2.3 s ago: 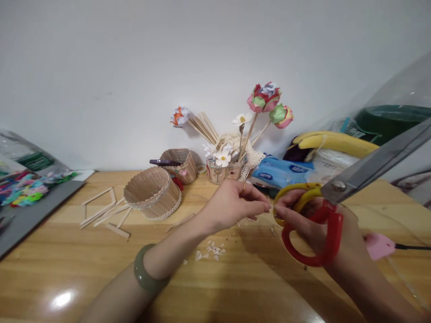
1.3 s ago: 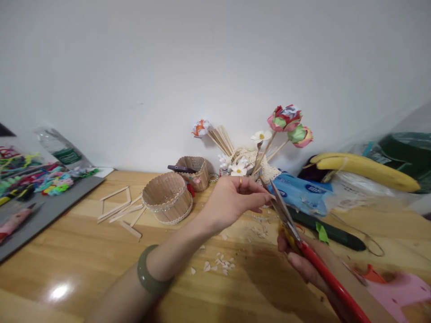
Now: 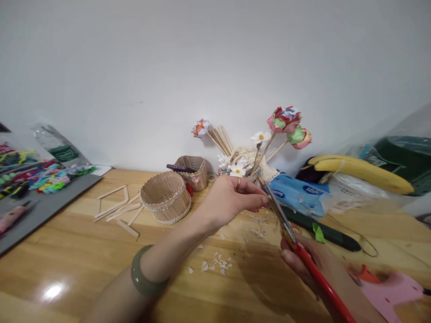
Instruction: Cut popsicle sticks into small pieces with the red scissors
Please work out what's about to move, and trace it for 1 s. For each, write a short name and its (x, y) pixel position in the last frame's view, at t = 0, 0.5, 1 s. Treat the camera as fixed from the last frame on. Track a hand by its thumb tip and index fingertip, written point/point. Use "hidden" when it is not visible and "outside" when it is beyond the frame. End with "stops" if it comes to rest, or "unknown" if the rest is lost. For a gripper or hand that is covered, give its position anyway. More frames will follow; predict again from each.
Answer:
left hand: (272, 201)/(269, 200) (271, 202)/(268, 202) (263, 203)/(266, 202)

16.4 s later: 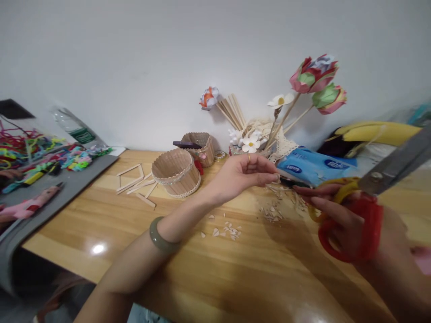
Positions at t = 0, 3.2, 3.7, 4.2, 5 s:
scissors with red and yellow handles: (370, 184) (360, 188) (361, 188) (362, 189) (375, 186)
left hand: (281, 180)/(277, 174) (261, 180)/(265, 182) (261, 181)/(265, 181) (264, 180)/(266, 183) (259, 181)/(263, 184)

